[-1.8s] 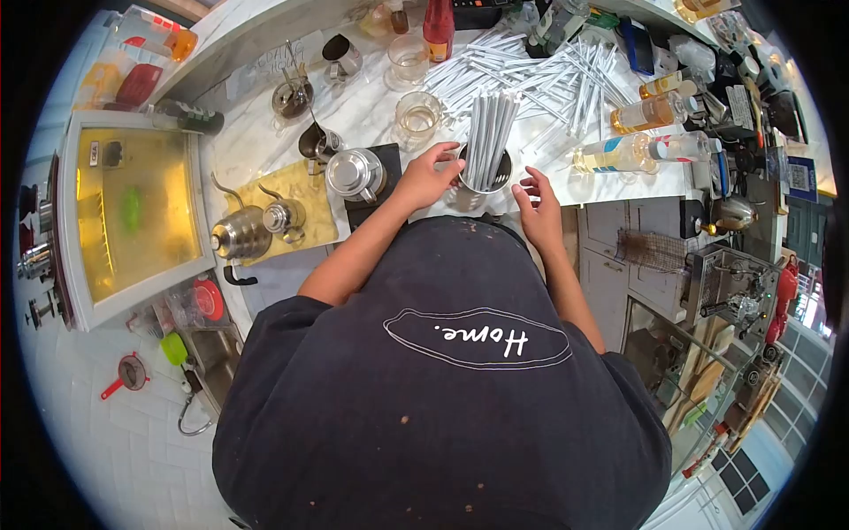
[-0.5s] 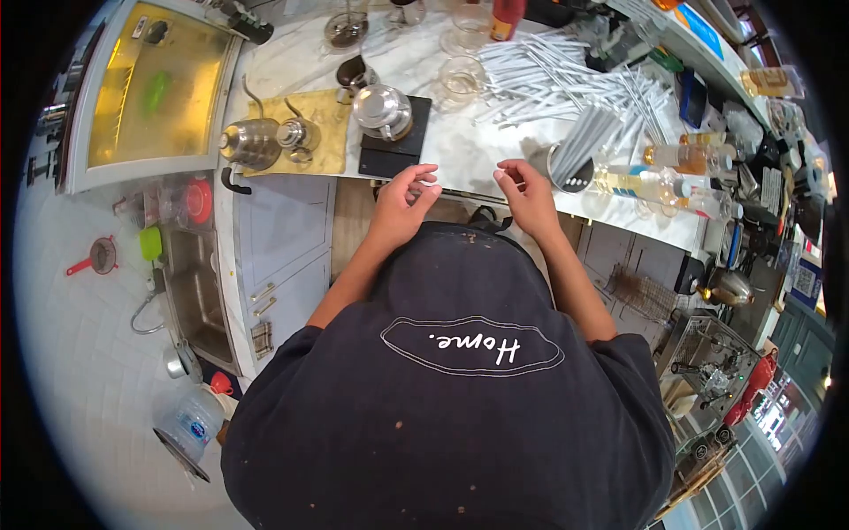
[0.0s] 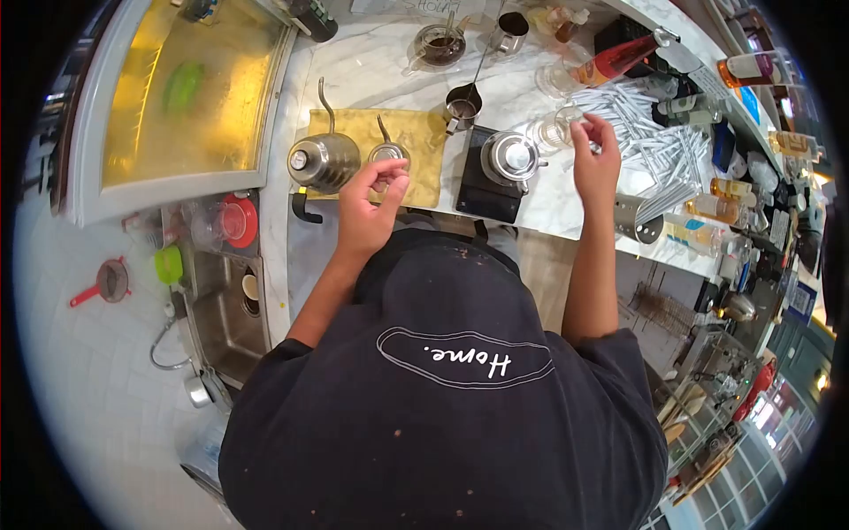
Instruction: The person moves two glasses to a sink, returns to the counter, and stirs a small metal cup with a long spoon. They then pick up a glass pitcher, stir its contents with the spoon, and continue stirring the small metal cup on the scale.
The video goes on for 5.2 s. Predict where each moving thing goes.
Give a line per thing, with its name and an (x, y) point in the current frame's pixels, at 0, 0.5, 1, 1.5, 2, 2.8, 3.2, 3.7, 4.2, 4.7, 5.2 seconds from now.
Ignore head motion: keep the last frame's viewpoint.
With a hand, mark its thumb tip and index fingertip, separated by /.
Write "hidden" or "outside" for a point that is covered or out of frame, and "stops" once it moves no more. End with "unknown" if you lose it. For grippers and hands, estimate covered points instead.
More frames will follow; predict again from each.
ribbed clear drinking glass: (556, 130) (557, 130) (587, 178) (595, 183) (613, 144) (244, 258) (263, 226) (264, 212) stops
ribbed clear drinking glass: (558, 79) (558, 79) (571, 66) (571, 71) (436, 142) (264, 319) (270, 282) (273, 244) (268, 242) (272, 246) (273, 256)
left hand: (405, 178)/(403, 160) (474, 134)/(477, 116) (595, 77)/(594, 48) (584, 89)/(602, 57) (486, 176)/(424, 78) (249, 343)/(214, 338) (255, 304)/(224, 300) (260, 270)/(228, 261) (257, 266)/(218, 262) (259, 272)/(221, 267) (261, 281)/(224, 276)
right hand: (572, 121)/(581, 112) (552, 129)/(583, 103) (588, 178)/(624, 165) (598, 188)/(635, 171) (622, 167)/(670, 125) (226, 297)/(200, 262) (246, 256)/(226, 227) (253, 239)/(229, 209) (257, 233)/(232, 204) (251, 233)/(232, 204) (249, 235)/(226, 206)

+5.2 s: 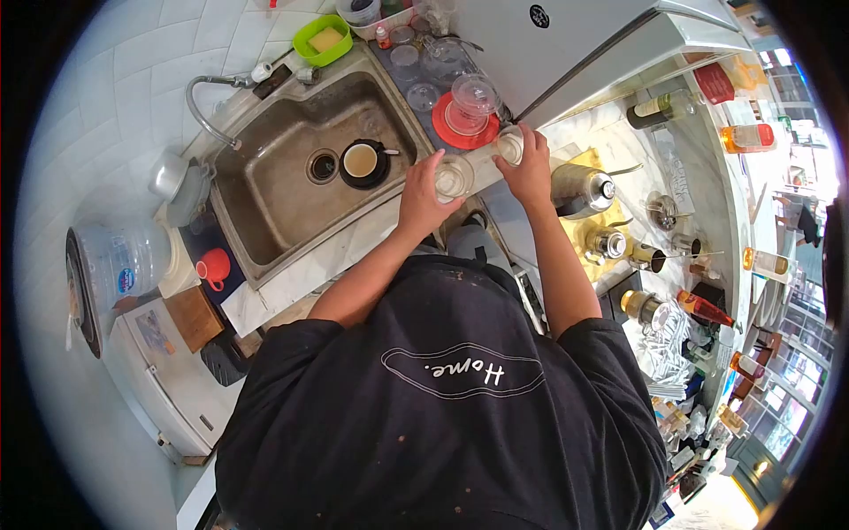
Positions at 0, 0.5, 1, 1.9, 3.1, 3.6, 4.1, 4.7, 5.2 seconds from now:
ribbed clear drinking glass: (509, 146) (503, 155) (502, 155) (393, 197) (332, 254) (215, 266) (163, 243) (177, 235) (171, 247)
ribbed clear drinking glass: (451, 178) (442, 181) (445, 180) (340, 256) (308, 337) (235, 364) (224, 376) (229, 375) (213, 361)
left hand: (461, 195)/(443, 148) (452, 200)/(430, 154) (458, 199)/(428, 149) (359, 261)/(310, 235) (322, 339)/(285, 336) (242, 369)/(219, 359) (230, 380)/(213, 375) (230, 379)/(224, 382) (218, 372)/(205, 360)
right hand: (497, 156)/(522, 119) (491, 166)/(516, 130) (489, 168)/(512, 125) (383, 212)/(371, 167) (318, 275)/(320, 231) (200, 275)/(206, 276) (147, 262)/(151, 233) (181, 254)/(156, 237) (167, 261)/(146, 245)

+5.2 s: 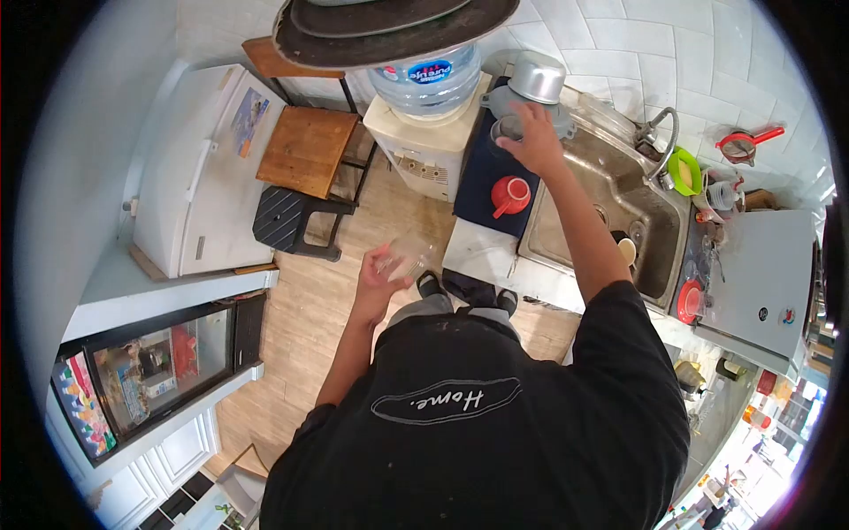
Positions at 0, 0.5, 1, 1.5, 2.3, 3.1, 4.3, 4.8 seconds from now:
ribbed clear drinking glass: (405, 258) (447, 221) (477, 172) (475, 167) (486, 171) (486, 176) hidden hidden
left hand: (409, 278)/(388, 244) (446, 244)/(430, 198) (406, 227)/(359, 198) (350, 268)/(322, 264) (357, 249)/(335, 241) (368, 253)/(351, 243) (567, 410)/(571, 389) (611, 445)/(614, 436)
right hand: (504, 136)/(515, 99) (473, 218)/(475, 191) (482, 173)/(493, 139) (478, 173)/(479, 142) (485, 180)/(490, 146) (527, 200)/(549, 178) (579, 478)/(591, 474) (595, 489)/(601, 489)

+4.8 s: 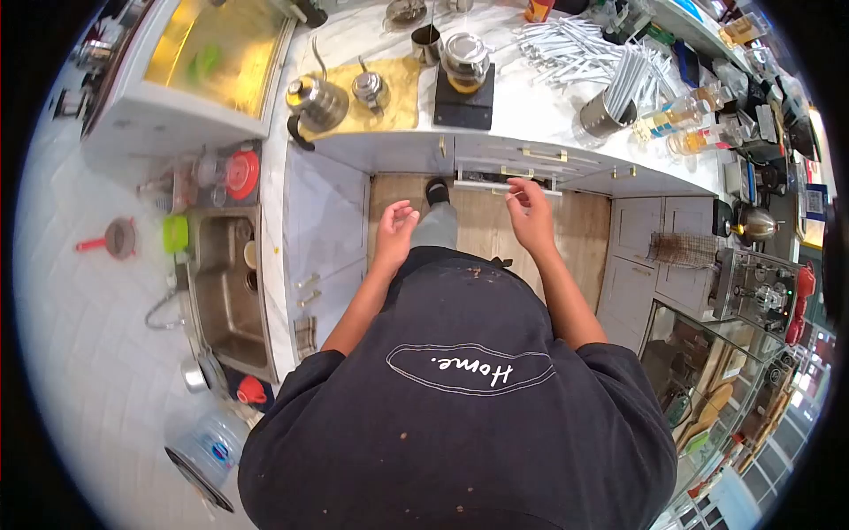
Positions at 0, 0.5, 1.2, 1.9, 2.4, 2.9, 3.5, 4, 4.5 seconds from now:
round metal coffee filter lid: (466, 53) (466, 51) (510, 42) (517, 95) stops
small steel pitcher with spout: (426, 44) (426, 44) (426, 44) (430, 39) (415, 33) (412, 18) (427, 34) stops
long metal bar spoon: (432, 13) (432, 13) (432, 13) (432, 13) (432, 13) (504, 25) (561, 95) (539, 108) (536, 114)
left hand: (415, 210)/(408, 199) (410, 94)/(405, 84) (415, 60)/(404, 51) (424, 45)/(429, 58) (405, 43)/(411, 53) (390, 29)/(395, 41) (418, 41)/(418, 52) (420, 52)/(419, 59) (417, 49)/(402, 40)
right hand: (509, 193)/(510, 177) (467, 51)/(482, 30) (488, 36)/(509, 24) (506, 103)/(521, 83) (513, 23)/(536, 14) outside (512, 22)/(509, 25) (495, 36)/(496, 38) (490, 38)/(490, 38)

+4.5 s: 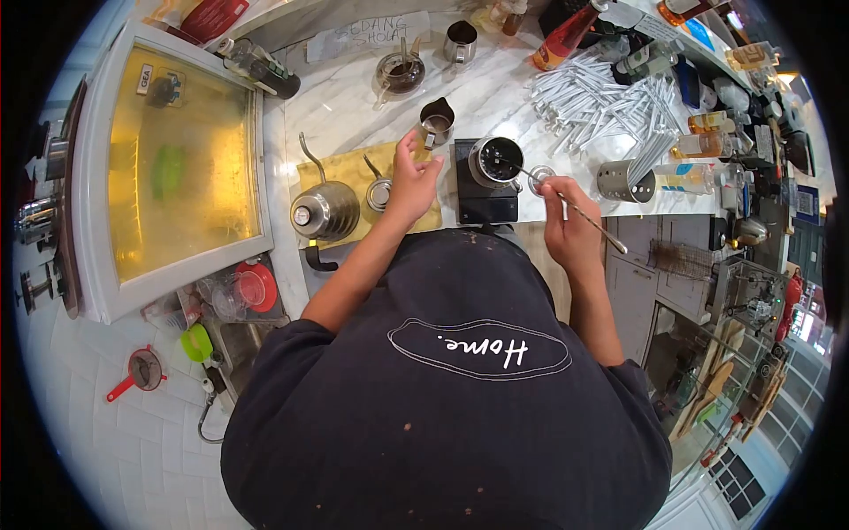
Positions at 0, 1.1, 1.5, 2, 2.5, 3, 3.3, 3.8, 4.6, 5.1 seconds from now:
long metal bar spoon: (560, 197) (551, 181) (548, 174) (546, 172) (556, 158) (545, 169) (550, 161) (539, 152) (546, 156) (552, 174)
left hand: (439, 154)/(414, 132) (449, 180)/(429, 163) (453, 196)/(435, 182) (454, 191)/(435, 178) (445, 197)/(428, 186) (454, 188)/(442, 178) (467, 193)/(469, 193) (514, 192)/(515, 188) stops
right hand: (548, 183)/(546, 180) (548, 174)/(551, 170) (551, 170)/(557, 169) (559, 176)/(562, 174) (562, 164)/(564, 162) (558, 173)/(561, 169) (564, 165)/(563, 162) (559, 156)/(563, 156) (562, 155)/(566, 155) (561, 165)/(561, 160)

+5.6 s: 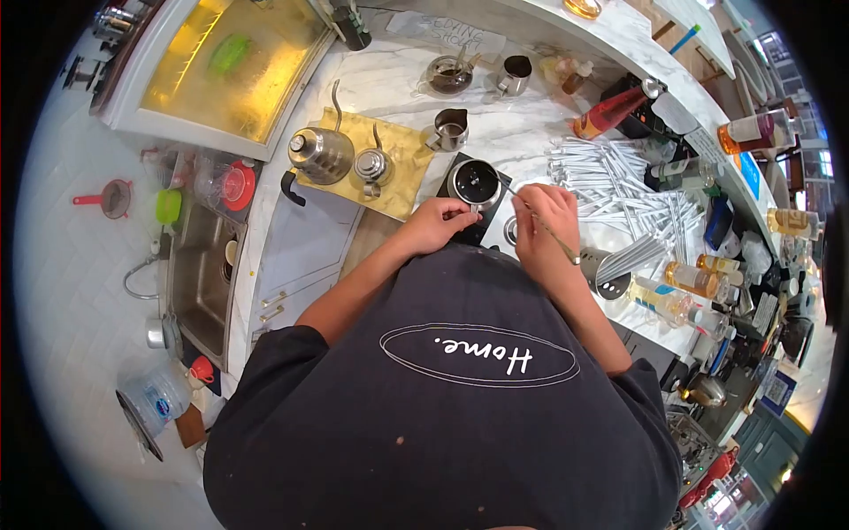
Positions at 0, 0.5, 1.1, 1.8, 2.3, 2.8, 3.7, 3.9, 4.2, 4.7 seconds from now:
long metal bar spoon: (533, 217) (529, 229) (535, 223) (536, 225) (521, 233) (534, 221) (528, 208) (510, 220) (517, 229) (570, 166)
left hand: (473, 214)/(475, 215) (474, 215)/(476, 217) (475, 216)/(475, 217) (474, 216)/(474, 217) (476, 215)/(477, 216) (468, 210)/(470, 215) (459, 203)/(460, 205) (461, 205)/(465, 205) (456, 203)/(462, 202) (426, 190)/(434, 185)
right hand: (518, 200)/(519, 195) (514, 212)/(514, 206) (523, 212)/(522, 205) (521, 213)/(521, 207) (504, 215)/(502, 208) (521, 211)/(521, 204) (518, 195)/(520, 194) (502, 202)/(503, 201) (503, 211)/(504, 210) (606, 171)/(592, 171)

